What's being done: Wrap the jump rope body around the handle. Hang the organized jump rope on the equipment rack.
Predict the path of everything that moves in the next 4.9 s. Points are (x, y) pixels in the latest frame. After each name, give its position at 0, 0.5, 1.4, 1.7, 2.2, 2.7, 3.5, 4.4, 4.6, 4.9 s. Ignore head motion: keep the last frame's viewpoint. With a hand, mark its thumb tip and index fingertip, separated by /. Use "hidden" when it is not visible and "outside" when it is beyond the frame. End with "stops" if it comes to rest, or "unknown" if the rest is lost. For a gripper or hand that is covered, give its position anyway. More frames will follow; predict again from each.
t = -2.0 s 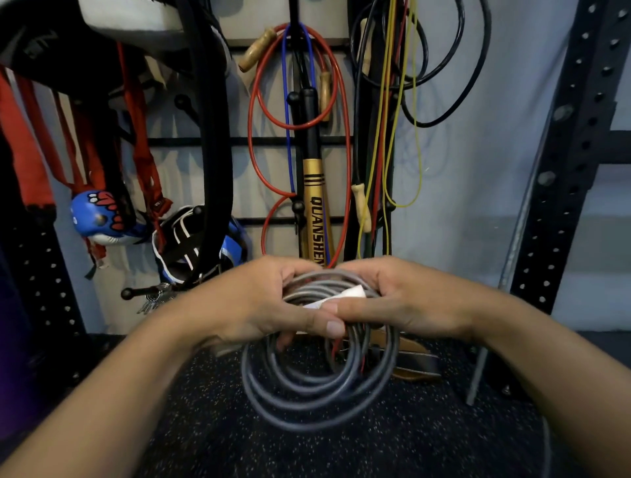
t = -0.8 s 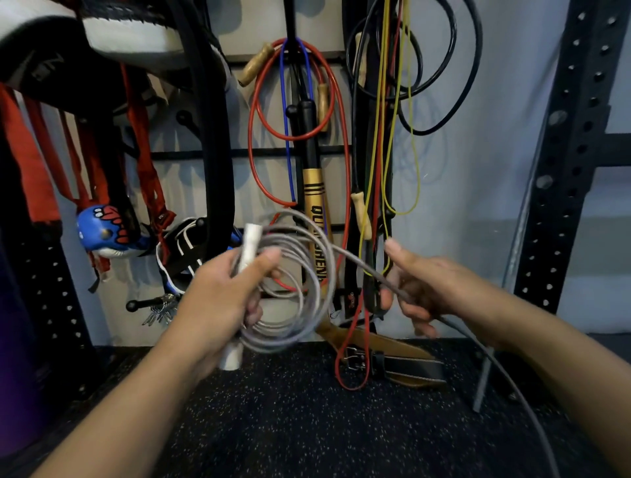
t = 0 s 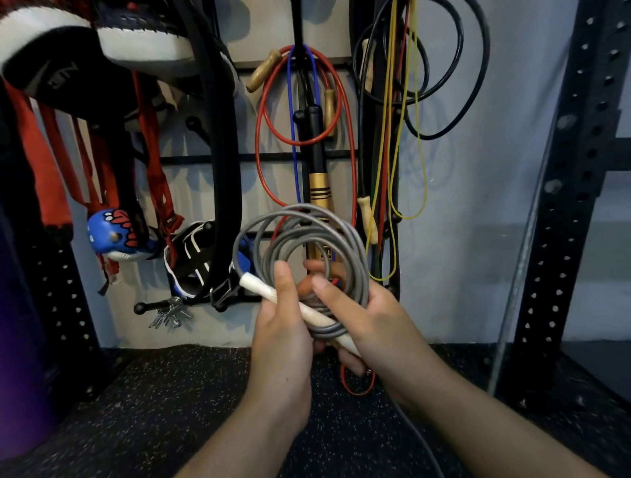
gray jump rope with white handle: (308, 271) (345, 308) (358, 381) (345, 348) (303, 276) (321, 283) (311, 349) (319, 285) (339, 280) (336, 297)
left hand: (287, 259)/(331, 271) (338, 311)/(315, 227) (380, 363)/(385, 327) (363, 328)/(358, 304) (292, 244)/(276, 239) (324, 279)/(250, 216) (325, 323)/(323, 313) (304, 267)/(317, 278) (345, 278)/(337, 270) (353, 300)/(333, 243)
right hand: (315, 279)/(306, 291) (363, 305)/(379, 317) (345, 306)/(348, 273) (387, 248)/(394, 282) (327, 284)/(326, 286) (348, 278)/(339, 271) (334, 305)/(327, 295) (336, 284)/(327, 299) (363, 277)/(365, 294) (357, 278)/(368, 298)

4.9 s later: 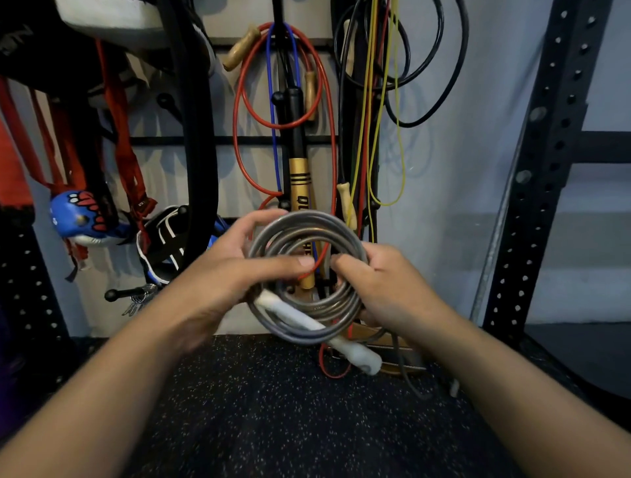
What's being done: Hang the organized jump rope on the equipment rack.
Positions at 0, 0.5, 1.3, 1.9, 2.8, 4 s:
gray jump rope with white handle: (307, 278) (307, 298) (254, 244) (292, 252) (310, 358) (284, 279)
left hand: (322, 279)/(305, 224) (295, 253)/(303, 261) (199, 231)/(213, 231) (264, 249)/(277, 256) (300, 322)/(315, 292) (274, 278)/(274, 247)
right hand: (329, 259)/(338, 279) (306, 265)/(319, 289) (383, 242)/(324, 248) (295, 257)/(292, 283) (302, 332)/(316, 339) (295, 239)/(293, 259)

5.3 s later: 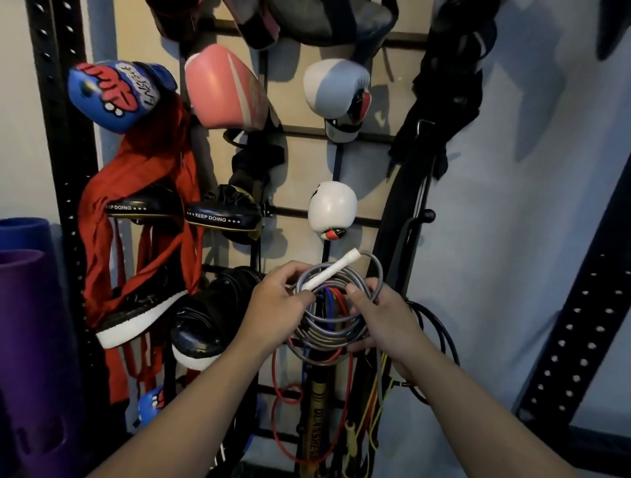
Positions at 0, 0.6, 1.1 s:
gray jump rope with white handle: (332, 306) (320, 290) (322, 300)
left hand: (314, 295)/(325, 276) (308, 280)/(314, 271) (317, 288)/(319, 280)
right hand: (349, 284)/(346, 291) (331, 282)/(332, 286) (331, 292)/(335, 292)

